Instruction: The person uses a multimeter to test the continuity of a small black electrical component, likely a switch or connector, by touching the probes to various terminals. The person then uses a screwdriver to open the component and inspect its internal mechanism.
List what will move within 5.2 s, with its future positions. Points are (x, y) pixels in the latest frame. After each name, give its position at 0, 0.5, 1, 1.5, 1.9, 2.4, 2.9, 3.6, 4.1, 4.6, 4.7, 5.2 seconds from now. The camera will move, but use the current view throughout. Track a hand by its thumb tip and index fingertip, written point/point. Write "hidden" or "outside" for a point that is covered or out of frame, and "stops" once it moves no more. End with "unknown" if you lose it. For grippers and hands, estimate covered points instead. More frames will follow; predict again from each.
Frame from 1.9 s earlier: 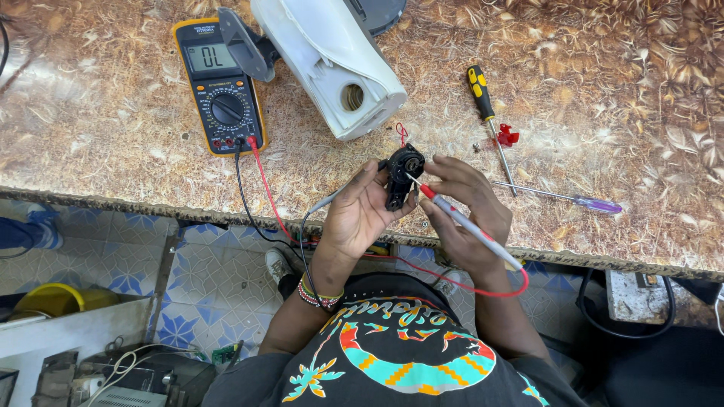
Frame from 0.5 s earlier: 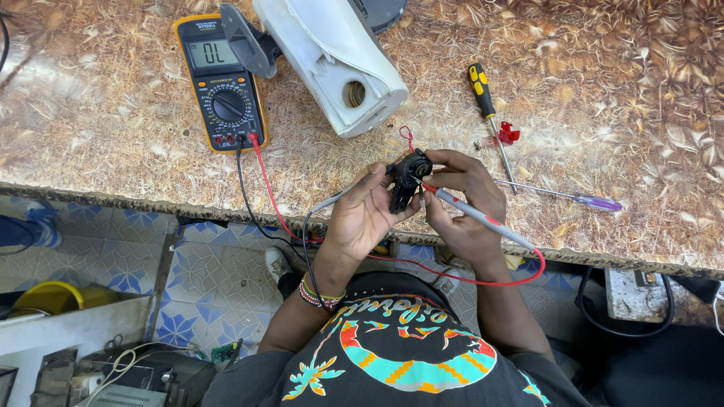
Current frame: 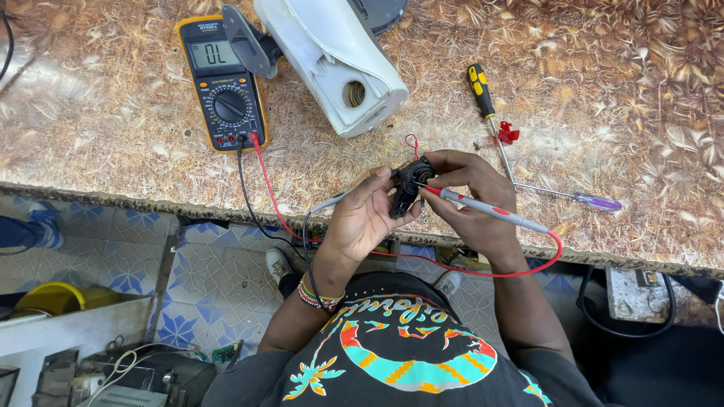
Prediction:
red-tipped multimeter probe: (486, 209) (480, 212) (477, 212) (475, 212) (475, 212) (475, 212) (475, 214) (474, 214) (476, 220) (475, 222) (475, 221) (476, 230)

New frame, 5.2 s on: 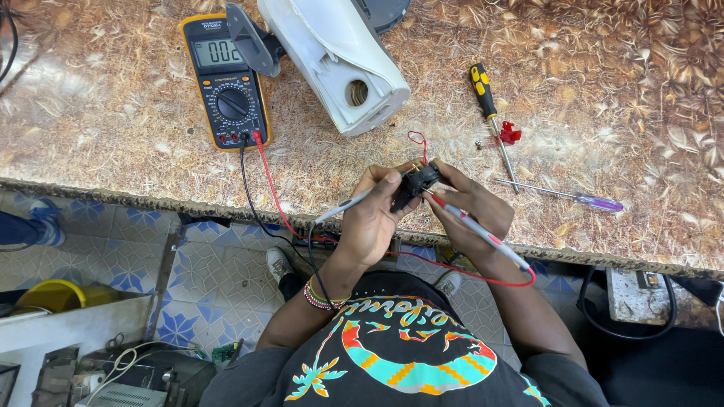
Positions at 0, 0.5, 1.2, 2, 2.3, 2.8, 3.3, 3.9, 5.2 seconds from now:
black plastic switch component: (415, 184) (431, 205) (431, 203) (426, 196) (426, 194) (427, 192) (425, 192) (426, 187) (434, 189)
red-tipped multimeter probe: (480, 232) (484, 275) (488, 276) (481, 265) (481, 263) (483, 260) (478, 263) (476, 258) (490, 252)
black-tipped multimeter probe: (352, 201) (360, 219) (362, 214) (355, 209) (355, 208) (356, 205) (356, 207) (358, 206) (362, 205)
left hand: (396, 175)/(392, 175) (407, 197)/(402, 192) (405, 196)/(399, 191) (404, 185)/(400, 184) (403, 184)/(399, 183) (400, 184)/(395, 183) (394, 182)/(393, 182) (392, 182)/(392, 182) (396, 189)/(399, 186)
right hand: (432, 197)/(440, 194) (443, 228)/(450, 232) (442, 226)/(448, 229) (437, 214)/(442, 217) (436, 209)/(441, 214) (439, 207)/(443, 210) (434, 208)/(439, 212) (433, 201)/(438, 206) (443, 206)/(456, 212)

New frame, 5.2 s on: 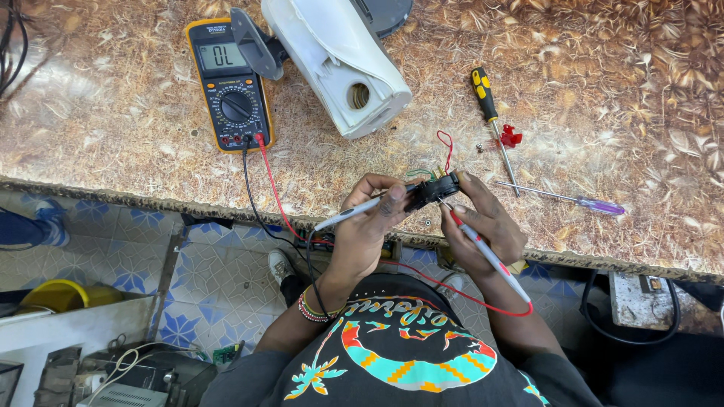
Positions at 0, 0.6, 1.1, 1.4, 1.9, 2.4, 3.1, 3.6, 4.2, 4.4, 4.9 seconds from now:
black plastic switch component: (433, 191) (443, 187) (431, 187) (427, 189) (422, 185) (421, 186) (419, 187) stops
red-tipped multimeter probe: (489, 254) (509, 244) (497, 245) (496, 243) (486, 242) (482, 242) (475, 247) (472, 245) stops
black-tipped multimeter probe: (362, 207) (368, 200) (359, 195) stops
left hand: (395, 191)/(398, 188) (399, 184)/(407, 182) (386, 172)/(401, 174) (395, 178)/(403, 181) (397, 176)/(396, 178) (394, 176)/(394, 179) (397, 177)/(396, 177) (394, 175)/(394, 177) stops
right hand: (442, 208)/(454, 214) (456, 202)/(473, 203) (441, 198)/(460, 199) (437, 201)/(454, 199) (432, 200)/(446, 198) (428, 198)/(442, 197) (420, 199)/(432, 200) stops

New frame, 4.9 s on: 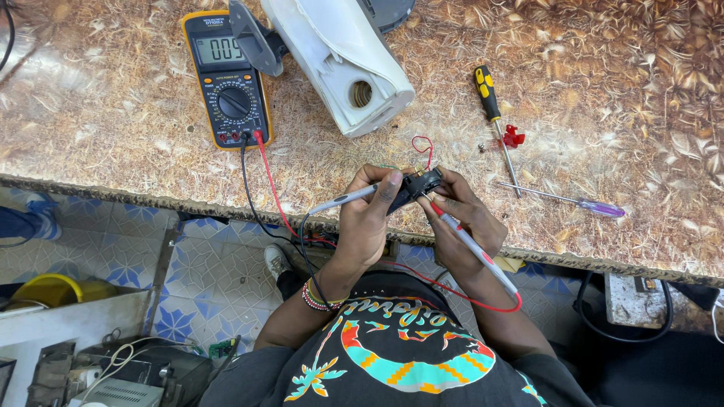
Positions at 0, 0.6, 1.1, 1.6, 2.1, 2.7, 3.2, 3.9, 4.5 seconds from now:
black plastic switch component: (416, 188) (418, 186) (407, 179) (404, 175) (409, 181) (424, 193) (429, 197) (420, 193) (412, 185)
red-tipped multimeter probe: (473, 248) (493, 238) (498, 237) (473, 232) (472, 235) (488, 234) (490, 238) (482, 241) (476, 234)
black-tipped multimeter probe: (356, 194) (359, 189) (350, 188) (344, 190) (349, 190) (360, 202) (362, 213) (357, 202) (354, 189)
left hand: (394, 175)/(396, 175) (393, 165)/(401, 172) (387, 160)/(398, 164) (378, 160)/(391, 163) (386, 166)/(388, 168) (398, 179)/(396, 182) (406, 196)/(402, 190) (400, 183)/(398, 180) (391, 168)/(396, 170)
right hand: (420, 198)/(434, 199) (436, 198)/(450, 191) (449, 193)/(451, 182) (438, 201)/(452, 190) (429, 203)/(440, 194) (442, 205)/(454, 200) (442, 208)/(453, 201) (432, 208)/(443, 201) (428, 199)/(438, 196)

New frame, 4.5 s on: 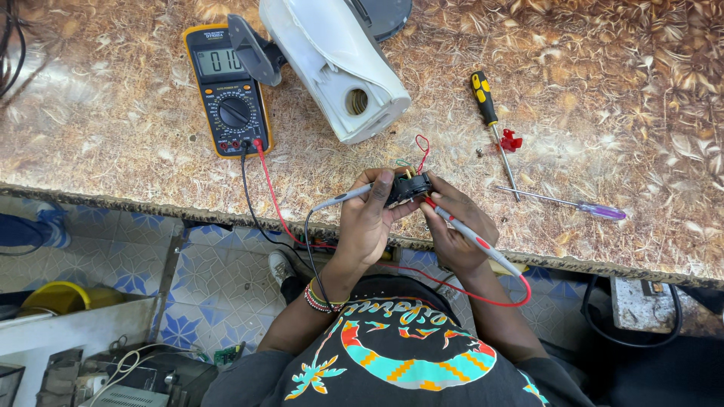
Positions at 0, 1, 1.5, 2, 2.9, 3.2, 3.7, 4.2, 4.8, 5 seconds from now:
black plastic switch component: (408, 189) (408, 186) (403, 188) (397, 186) (398, 183) (404, 187) (393, 176) (424, 188) (441, 188) (441, 195)
red-tipped multimeter probe: (472, 236) (472, 227) (457, 237) (450, 241) (452, 233) (435, 255) (462, 245) (477, 210) (485, 227) (482, 232)
black-tipped multimeter probe: (352, 193) (353, 197) (347, 194) (343, 193) (345, 192) (346, 203) (337, 194) (332, 206) (369, 225) (367, 227)
left hand: (387, 172)/(393, 175) (391, 175)/(393, 176) (381, 172)/(388, 176) (376, 171)/(381, 174) (377, 167)/(381, 168) (384, 177)/(381, 175) (371, 167)/(370, 164) (353, 165)/(367, 157) (427, 215)/(399, 197) (425, 221)/(396, 202)
right hand: (423, 202)/(433, 199) (419, 198)/(429, 191) (409, 203)/(420, 199) (405, 202)/(411, 199) (421, 207)/(419, 193) (406, 220)/(410, 213) (444, 225)/(431, 210) (444, 200)/(451, 186) (466, 215)/(458, 192) (467, 220)/(455, 191)

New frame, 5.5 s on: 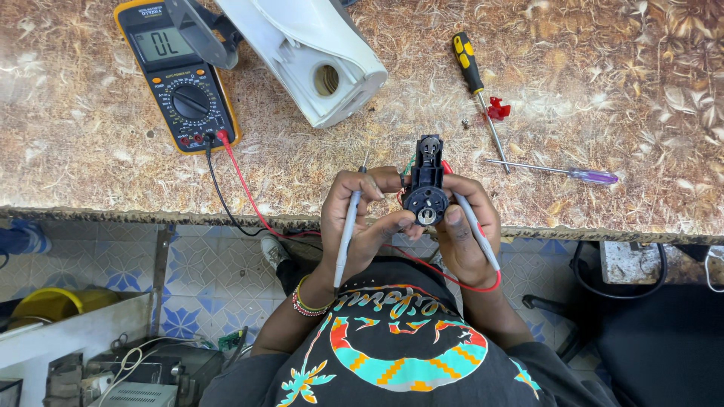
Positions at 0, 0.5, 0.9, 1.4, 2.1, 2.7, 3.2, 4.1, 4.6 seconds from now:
black plastic switch component: (427, 182) (429, 182) (429, 184) (416, 178) (378, 164) (363, 171) (359, 161) (350, 151) (349, 153)
red-tipped multimeter probe: (472, 218) (474, 217) (473, 219) (459, 216) (425, 210) (549, 91) stops
black-tipped multimeter probe: (348, 228) (351, 227) (354, 228) (355, 230) (348, 206) (334, 200) (319, 196) stops
purple-handled screwdriver: (558, 171) (558, 171) (558, 171) (558, 171) (558, 171) (539, 163) (643, 200) (470, 201) (469, 206)
left hand: (413, 216)/(378, 197) (417, 218)/(381, 198) (417, 217)/(384, 198) (408, 204)/(384, 197) (380, 172)/(379, 161) (375, 173)/(367, 169) (345, 156)/(359, 152) (334, 152)/(352, 140) (335, 152)/(353, 146)
right hand: (458, 208)/(443, 178) (459, 207)/(444, 179) (457, 214)/(445, 181) (428, 210)/(433, 177) (407, 199)/(410, 164) (579, 119)/(609, 72) (635, 199)/(653, 192) (494, 214)/(518, 206) (494, 221)/(521, 213)

